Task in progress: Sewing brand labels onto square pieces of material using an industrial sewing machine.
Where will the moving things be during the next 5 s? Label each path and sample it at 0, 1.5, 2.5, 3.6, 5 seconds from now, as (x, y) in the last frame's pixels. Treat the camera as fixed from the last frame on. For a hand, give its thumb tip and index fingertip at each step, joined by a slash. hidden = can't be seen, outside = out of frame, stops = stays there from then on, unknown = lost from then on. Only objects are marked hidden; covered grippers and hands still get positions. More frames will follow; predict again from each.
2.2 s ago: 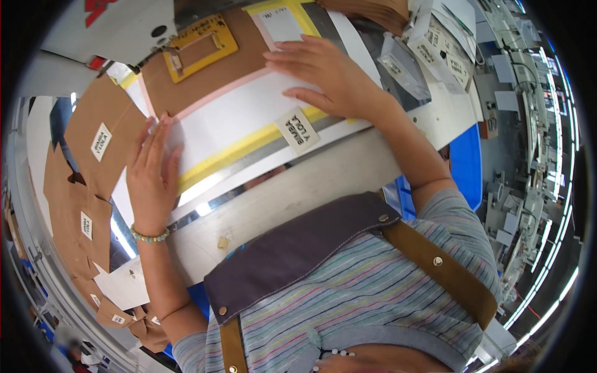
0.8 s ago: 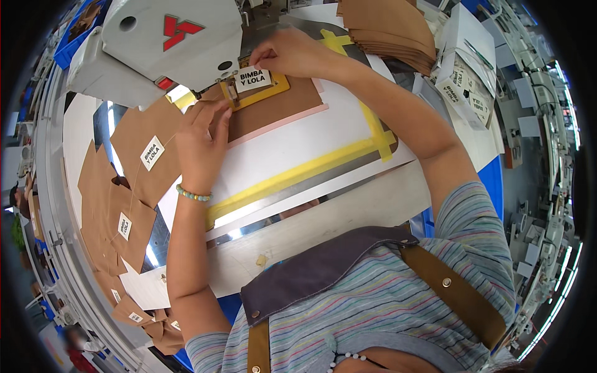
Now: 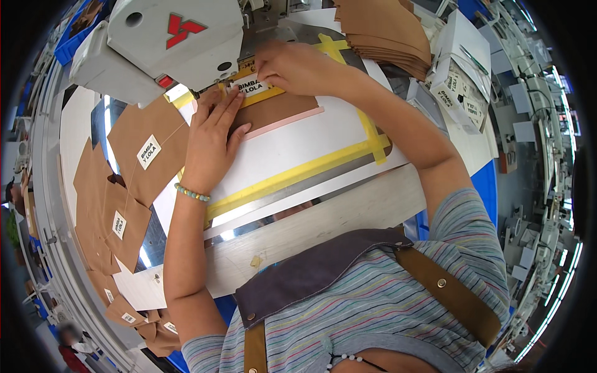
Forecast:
brown fabric piece: (266, 109) (252, 116) (255, 95) (243, 110) (242, 96)
white Bimba y Lola label: (250, 86) (245, 87) (243, 74) (230, 92) (259, 78)
left hand: (243, 126)/(241, 94) (223, 132)/(218, 104) (219, 127)/(215, 97) (234, 123)/(229, 100) (211, 114)/(212, 92)
right hand: (269, 81)/(265, 79) (265, 96)/(243, 95) (324, 44)/(311, 38) (326, 41)/(316, 37) (321, 53)/(324, 33)

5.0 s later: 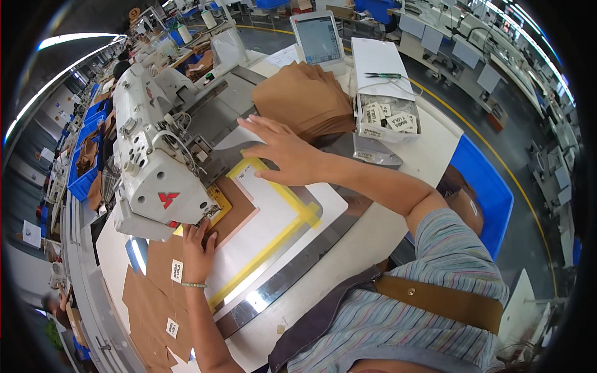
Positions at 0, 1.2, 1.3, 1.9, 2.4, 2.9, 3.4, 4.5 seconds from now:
brown fabric piece: (227, 216) (235, 222) (233, 222) (225, 239) (170, 265) (185, 262) stops
white Bimba y Lola label: (211, 209) (211, 209) (211, 209) (232, 233) (206, 253) (186, 269) stops
left hand: (213, 235)/(207, 219) (217, 249)/(205, 233) (214, 247)/(205, 235) (225, 254)/(223, 256) (178, 299)/(173, 293) (195, 283)/(187, 270) (250, 264)/(251, 252) (249, 265)/(251, 255)
right hand: (256, 168)/(251, 152) (289, 42)/(296, 43) (264, 55)/(265, 50) (259, 226)/(258, 225) (318, 169)/(314, 163) (399, 124)/(396, 102) (396, 120)/(396, 108) (383, 107)/(376, 105)

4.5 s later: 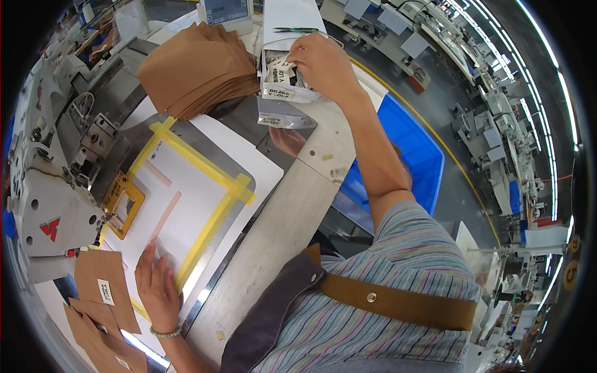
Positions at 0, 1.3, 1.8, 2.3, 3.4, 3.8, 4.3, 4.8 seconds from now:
bunch of white brand labels: (282, 73) (281, 72) (282, 71) (282, 71) (278, 70) (278, 70) (286, 53) (249, 83)
right hand: (300, 64)/(291, 61) (296, 64)/(287, 52) (302, 57)/(295, 50) (309, 56)/(307, 48) (276, 86)/(270, 67) (276, 84)/(265, 67) (276, 57)/(278, 46) (244, 69)/(239, 62)

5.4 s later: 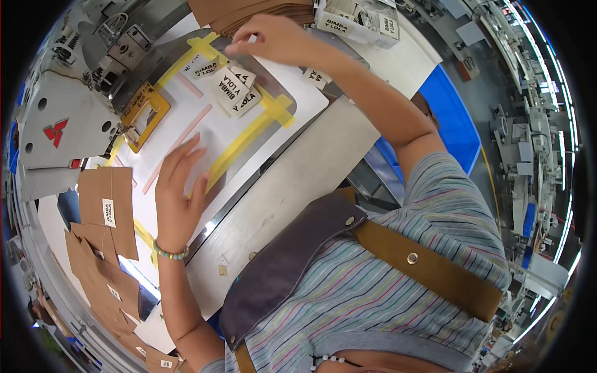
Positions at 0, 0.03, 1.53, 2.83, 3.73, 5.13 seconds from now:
bunch of white brand labels: (231, 87) (231, 87) (231, 87) (231, 87) (231, 87) (193, 90)
few loose white brand labels: (316, 76) (316, 76) (339, 67) (331, 65) (334, 59) hidden
left hand: (203, 180)/(205, 157) (204, 173)/(205, 149) (266, 136)/(266, 94) (257, 177)/(257, 147) (257, 177)/(258, 150) (265, 178)/(261, 152)
right hand: (226, 69)/(236, 55) (233, 61)/(242, 48) (368, 61)/(363, 57) (344, 52)/(341, 56) (354, 47)/(351, 44) (233, 74)/(221, 76)

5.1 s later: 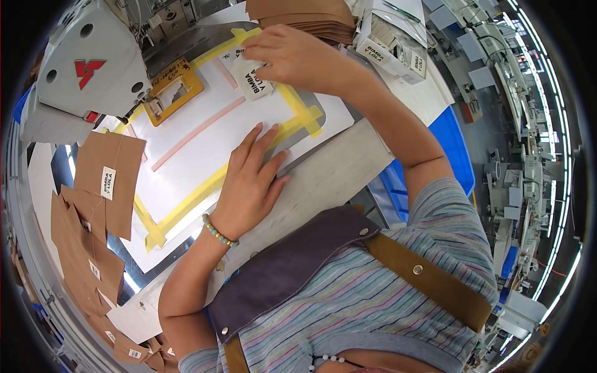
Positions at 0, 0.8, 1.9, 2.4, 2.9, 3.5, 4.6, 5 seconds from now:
bunch of white brand labels: (250, 75) (250, 76) (252, 74) (253, 72) (255, 69) (259, 64) (252, 78) (255, 78)
left hand: (282, 180)/(285, 154) (283, 180)/(286, 154) (286, 182)/(290, 151) (263, 138)/(257, 103) (263, 94)/(236, 54) (251, 93)/(254, 55) (236, 102)/(234, 60) (239, 93)/(238, 55)
right hand: (274, 73)/(262, 72) (244, 105)/(223, 66) (253, 67)/(259, 34) (259, 72)/(261, 30) (280, 82)/(277, 54) (296, 65)/(291, 54) (284, 84)/(279, 64) (290, 94)/(289, 78)

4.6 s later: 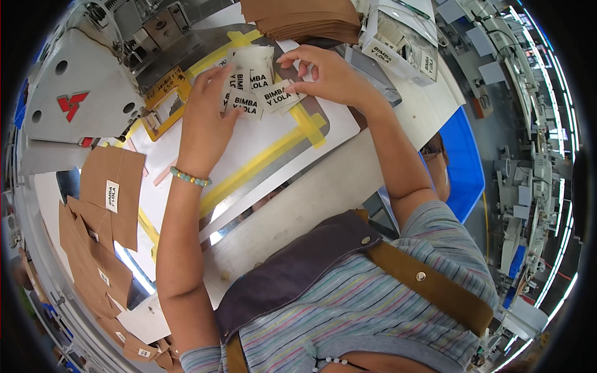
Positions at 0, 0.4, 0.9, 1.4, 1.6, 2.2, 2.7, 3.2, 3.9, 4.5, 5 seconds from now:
bunch of white brand labels: (252, 84) (255, 84) (255, 80) (258, 81) (260, 82) (264, 73) (256, 77) (256, 73) (244, 73) (259, 75) (259, 75)
brown fabric piece: (298, 9) (298, 9) (298, 9) (298, 9) (298, 9) (298, 9) (298, 9) (298, 9) (298, 9) (298, 9) outside
left hand: (236, 110)/(232, 66) (239, 101)/(236, 62) (237, 95)/(231, 74) (242, 97)/(232, 94) (251, 103)/(237, 104) (247, 93)/(243, 90) (247, 96)/(234, 69) (262, 101)/(250, 83) (201, 188)/(192, 172) (128, 209)/(119, 190) (130, 212)/(119, 193)
right hand: (287, 91)/(280, 68) (293, 100)/(292, 82) (284, 70)/(280, 66) (286, 78)/(281, 79) (287, 76)/(282, 78) (297, 65)/(287, 64) (270, 88)/(268, 57) (258, 96)/(236, 60) (260, 91)/(236, 75) (256, 67)/(243, 50) (302, 11)/outside

